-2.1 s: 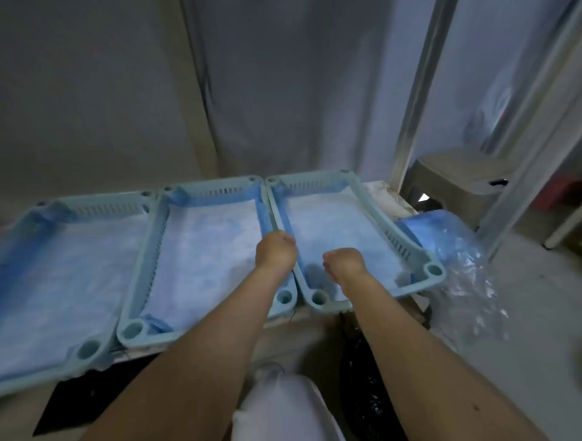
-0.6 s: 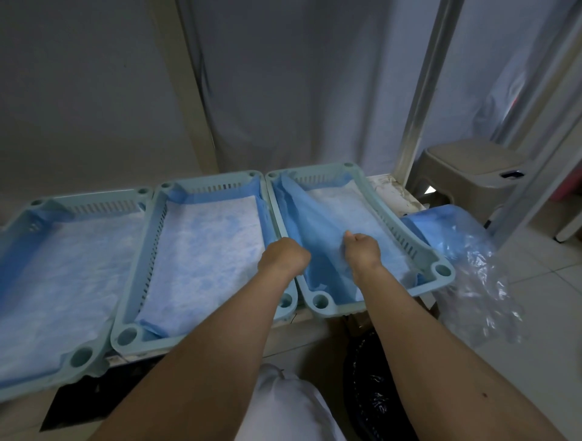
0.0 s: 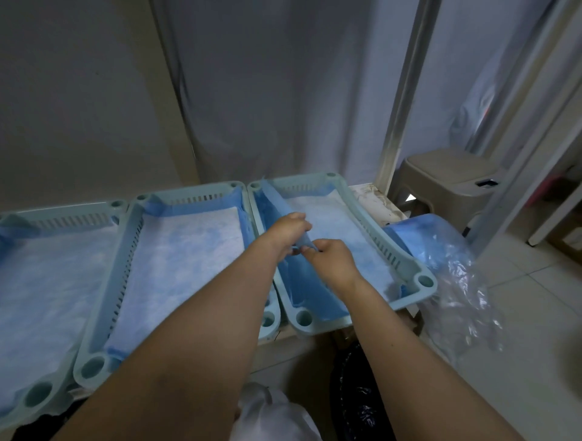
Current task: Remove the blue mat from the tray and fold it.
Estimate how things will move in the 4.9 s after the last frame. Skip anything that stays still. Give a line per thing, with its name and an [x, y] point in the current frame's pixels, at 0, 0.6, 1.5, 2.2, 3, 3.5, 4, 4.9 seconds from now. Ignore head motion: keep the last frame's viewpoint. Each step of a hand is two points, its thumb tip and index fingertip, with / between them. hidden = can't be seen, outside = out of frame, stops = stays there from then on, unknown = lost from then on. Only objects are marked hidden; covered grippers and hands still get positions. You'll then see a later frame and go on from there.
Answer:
blue and white absorbent mat: [335, 232] [324, 228] [200, 258] [216, 266] [190, 269] [171, 264] [167, 261] [183, 269]
left hand: [310, 223]/[315, 216] [270, 204]/[270, 193] [85, 222]/[89, 201] [96, 258]/[86, 236] [296, 241]/[292, 251] [262, 236]/[267, 236] [241, 232]/[250, 220] [305, 223]/[310, 210]
right hand: [305, 246]/[314, 260] [284, 239]/[298, 246] [51, 293]/[67, 294] [80, 322]/[73, 315] [309, 282]/[318, 291] [307, 242]/[299, 245] [276, 245]/[278, 252] [344, 207]/[322, 220]

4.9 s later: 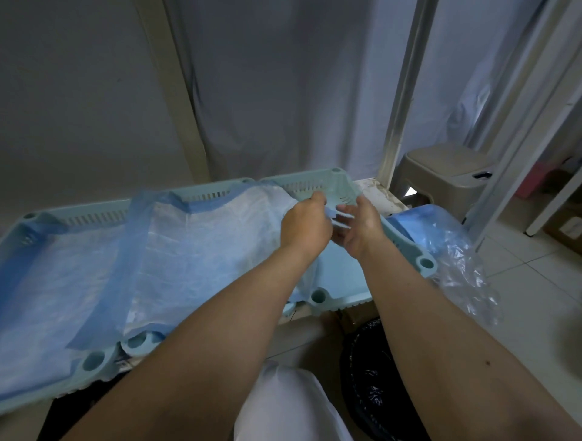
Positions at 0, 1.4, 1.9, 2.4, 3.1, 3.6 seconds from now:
blue and white absorbent mat: [209, 255] [224, 259] [225, 256] [224, 250] [178, 239] [167, 254]
left hand: [317, 211]/[321, 200] [347, 236]/[352, 251] [308, 243]/[312, 255] [197, 264]/[199, 264] [95, 301]/[108, 299] [89, 322]/[100, 320]
right hand: [351, 197]/[331, 209] [342, 226]/[358, 248] [365, 250]/[369, 246] [300, 214]/[302, 200] [127, 272]/[113, 277] [96, 312]/[106, 280]

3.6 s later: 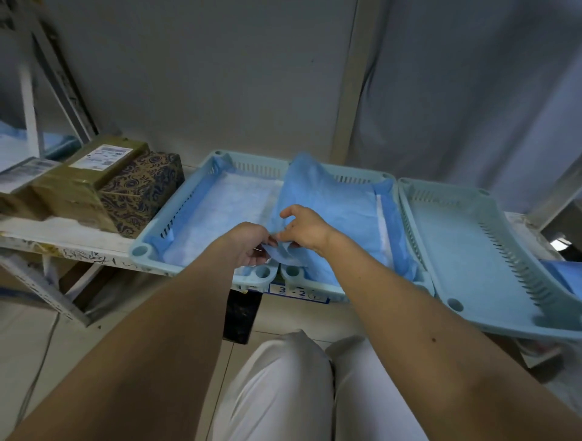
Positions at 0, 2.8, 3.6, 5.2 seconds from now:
blue and white absorbent mat: [335, 214] [340, 250] [334, 237] [340, 208]
left hand: [265, 243]/[275, 245] [271, 260]/[271, 263] [422, 280]/[397, 245] [349, 220]/[351, 222]
right hand: [273, 238]/[279, 217] [419, 288]/[414, 298] [395, 245]/[393, 243] [387, 183]/[379, 180]

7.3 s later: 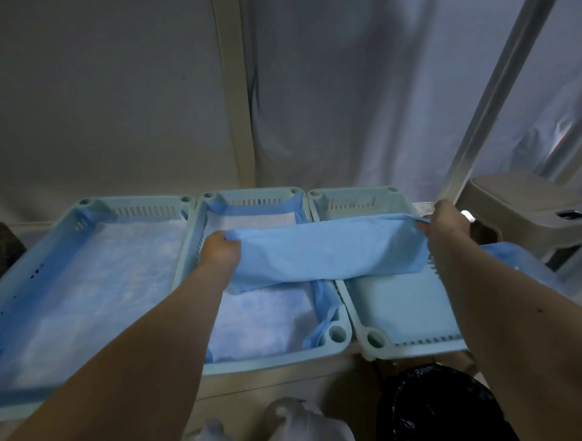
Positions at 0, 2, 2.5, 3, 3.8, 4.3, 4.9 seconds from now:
blue and white absorbent mat: [326, 250] [331, 245] [323, 255] [322, 256] [324, 260] [323, 262] [328, 261]
left hand: [235, 241]/[235, 240] [268, 285]/[265, 242] [269, 304]/[261, 263] [250, 304]/[242, 269] [317, 254]/[311, 237] [295, 257]/[283, 244] [319, 238]/[308, 223]

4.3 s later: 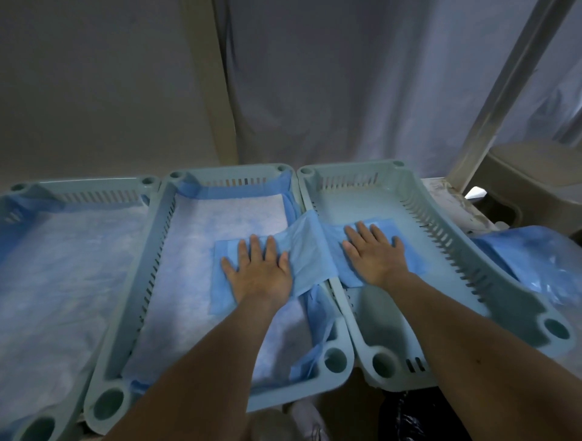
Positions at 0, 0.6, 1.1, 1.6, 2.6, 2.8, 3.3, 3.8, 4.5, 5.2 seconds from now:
blue and white absorbent mat: [316, 255] [323, 254] [303, 251] [285, 260] [301, 258] [306, 254] [345, 226] [365, 240] [324, 244] [312, 243]
left hand: [281, 251]/[268, 233] [310, 229]/[298, 209] [346, 253]/[336, 241] [339, 260]/[335, 234] [351, 250]/[336, 222] [354, 251]/[336, 222] [363, 252]/[336, 219] [366, 257]/[341, 226] [361, 260]/[341, 233] [347, 265]/[343, 239]
right hand: [348, 242]/[349, 224] [406, 229]/[432, 230] [390, 230]/[403, 225] [346, 235]/[337, 244] [402, 218]/[390, 236] [385, 243]/[387, 247] [433, 202]/[440, 207] [462, 220]/[463, 220] [362, 266]/[351, 246] [341, 251]/[342, 227]

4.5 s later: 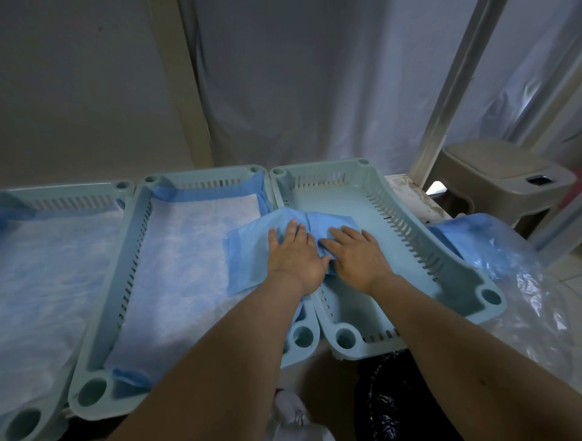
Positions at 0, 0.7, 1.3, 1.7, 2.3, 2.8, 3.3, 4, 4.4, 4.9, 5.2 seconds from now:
blue and white absorbent mat: [296, 238] [284, 238] [303, 238] [318, 234] [337, 244] [321, 239] [316, 237] [317, 239] [330, 245] [359, 245] [346, 248]
left hand: [328, 250]/[310, 227] [316, 255]/[313, 232] [317, 249]/[308, 227] [326, 246]/[311, 221] [327, 248]/[315, 227] [324, 249]/[312, 230] [317, 251]/[311, 228] [319, 251]/[312, 228] [319, 250]/[312, 225] [327, 249]/[320, 232] [325, 249]/[315, 234]
right hand: [331, 256]/[321, 239] [312, 244]/[313, 222] [350, 235]/[364, 241] [379, 226]/[388, 228] [392, 222]/[409, 224] [349, 233]/[343, 224] [336, 238]/[327, 246] [332, 223]/[339, 209] [356, 243]/[365, 246] [417, 226]/[420, 222] [376, 218]/[379, 217]

